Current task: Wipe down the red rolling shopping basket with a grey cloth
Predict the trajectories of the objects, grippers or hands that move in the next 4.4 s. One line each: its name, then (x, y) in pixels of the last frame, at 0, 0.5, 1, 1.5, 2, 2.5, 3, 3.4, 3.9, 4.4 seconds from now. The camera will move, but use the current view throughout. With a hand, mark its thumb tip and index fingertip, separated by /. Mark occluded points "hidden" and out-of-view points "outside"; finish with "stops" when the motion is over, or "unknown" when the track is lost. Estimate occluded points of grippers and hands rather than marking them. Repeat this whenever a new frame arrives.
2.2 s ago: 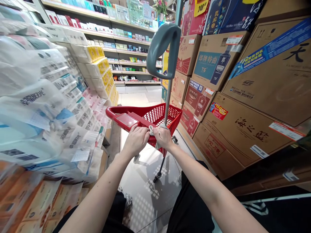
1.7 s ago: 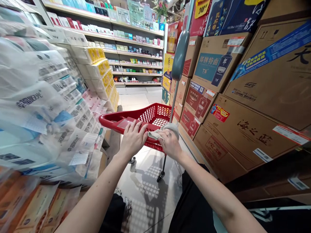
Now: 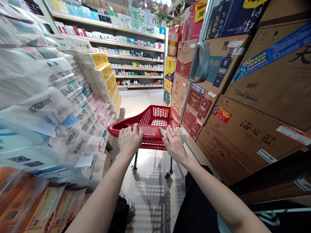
grey cloth: (175, 134) (174, 134) (173, 132) (169, 132) (165, 132) (165, 131) (161, 133) (160, 132) (165, 129) (162, 130)
left hand: (142, 130)/(137, 123) (146, 130)/(141, 123) (142, 130)/(141, 128) (145, 132)/(143, 132) (148, 132)/(145, 133) (143, 132)/(137, 140) (144, 133)/(139, 141) (146, 133)/(141, 141) (147, 133)/(142, 140) (147, 132)/(142, 139)
right hand: (166, 137)/(166, 127) (167, 136)/(169, 131) (169, 128)/(171, 131) unknown

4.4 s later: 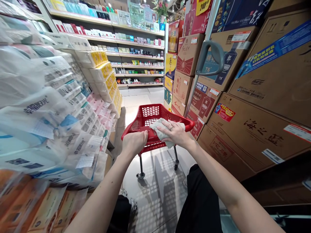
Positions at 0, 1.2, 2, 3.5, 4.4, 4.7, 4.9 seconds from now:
grey cloth: (163, 131) (175, 126) (160, 130) (156, 128) (140, 151) (150, 148) (154, 137)
left hand: (147, 132)/(142, 140) (143, 132)/(140, 141) (147, 133)/(143, 141) (156, 136)/(156, 125) (152, 132)/(146, 139) (156, 138)/(153, 141) (151, 143)/(154, 138)
right hand: (163, 140)/(159, 129) (177, 122)/(173, 120) (156, 122)/(160, 127) (175, 122)/(177, 130) (180, 122)/(182, 130) stops

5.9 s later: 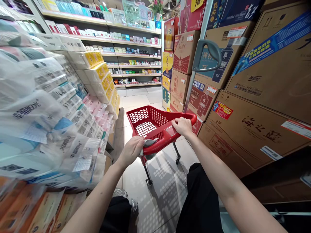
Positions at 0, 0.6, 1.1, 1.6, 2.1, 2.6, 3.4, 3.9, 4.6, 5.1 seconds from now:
red rolling shopping basket: (154, 129) (152, 129) (152, 129) (152, 130) (151, 130) (153, 128) (150, 133) (147, 135) (148, 132) (144, 136)
grey cloth: (148, 147) (151, 143) (150, 141) (149, 142) (158, 149) (151, 144) (167, 138) (170, 133) (173, 121) (161, 142)
left hand: (144, 141)/(147, 146) (145, 154)/(149, 142) (143, 135)/(146, 142) (145, 156)/(142, 143) (153, 161)/(156, 150) (143, 145)/(150, 141) (163, 136)/(161, 136) (169, 131)/(168, 131) (173, 121)/(171, 121) (157, 141)/(156, 142)

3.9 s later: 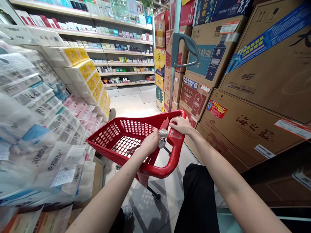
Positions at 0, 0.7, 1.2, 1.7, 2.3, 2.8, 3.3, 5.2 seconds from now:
red rolling shopping basket: (137, 142) (137, 139) (133, 143) (136, 141) (139, 140) (138, 140) (139, 138) (139, 135)
grey cloth: (162, 138) (166, 124) (152, 149) (141, 168) (136, 156) (153, 163) (143, 154) hidden
left hand: (161, 136)/(160, 135) (166, 124)/(164, 124) (148, 149)/(147, 150) (139, 184)/(138, 182) (133, 166)/(136, 156) (157, 173)/(160, 161) (141, 158)/(146, 153) unknown
right hand: (169, 123)/(170, 125) (169, 123)/(169, 124) (167, 124)/(167, 125) (168, 123)/(168, 125) (173, 124)/(172, 126) (170, 124)/(171, 125) (168, 127)/(169, 127) (171, 123)/(171, 113)

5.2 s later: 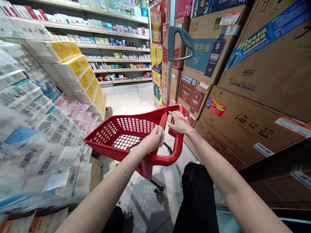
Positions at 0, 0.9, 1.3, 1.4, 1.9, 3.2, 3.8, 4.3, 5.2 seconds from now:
grey cloth: hidden hidden (154, 146) (152, 148) (159, 160) (145, 161) (145, 156) (137, 155) (132, 153)
right hand: (169, 124)/(169, 112) (168, 121)/(169, 115) (168, 122)/(169, 117) (168, 122)/(169, 117) (168, 122)/(168, 117) (169, 120)/(169, 118) (155, 142)/(162, 146) (161, 144)/(170, 149) (159, 151)/(169, 152)

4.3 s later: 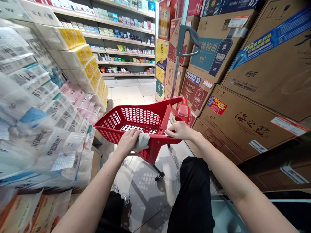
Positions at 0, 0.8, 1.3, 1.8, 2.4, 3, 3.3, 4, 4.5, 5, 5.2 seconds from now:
red rolling shopping basket: (139, 126) (141, 127) (141, 125) (143, 121) (138, 123) (138, 125) (141, 127) (145, 130) stops
grey cloth: (142, 141) (138, 140) (152, 142) (148, 142) (154, 133) (149, 140) (145, 141) (138, 143) (156, 139) (143, 143) (150, 142)
left hand: (140, 138)/(144, 133) (135, 136)/(139, 132) (157, 147)/(149, 138) (153, 144)/(147, 133) (151, 137)/(153, 126) (149, 137)/(152, 132) (147, 138)/(147, 134) (140, 140)/(139, 139) (158, 137)/(157, 135) (144, 140)/(144, 138) (151, 139)/(151, 137)
right hand: (166, 131)/(174, 137) (165, 137)/(173, 140) (160, 135)/(169, 138) (158, 133)/(166, 136) (164, 135)/(171, 139) (168, 134)/(175, 138) (178, 130)/(185, 135) (177, 129)/(181, 131) stops

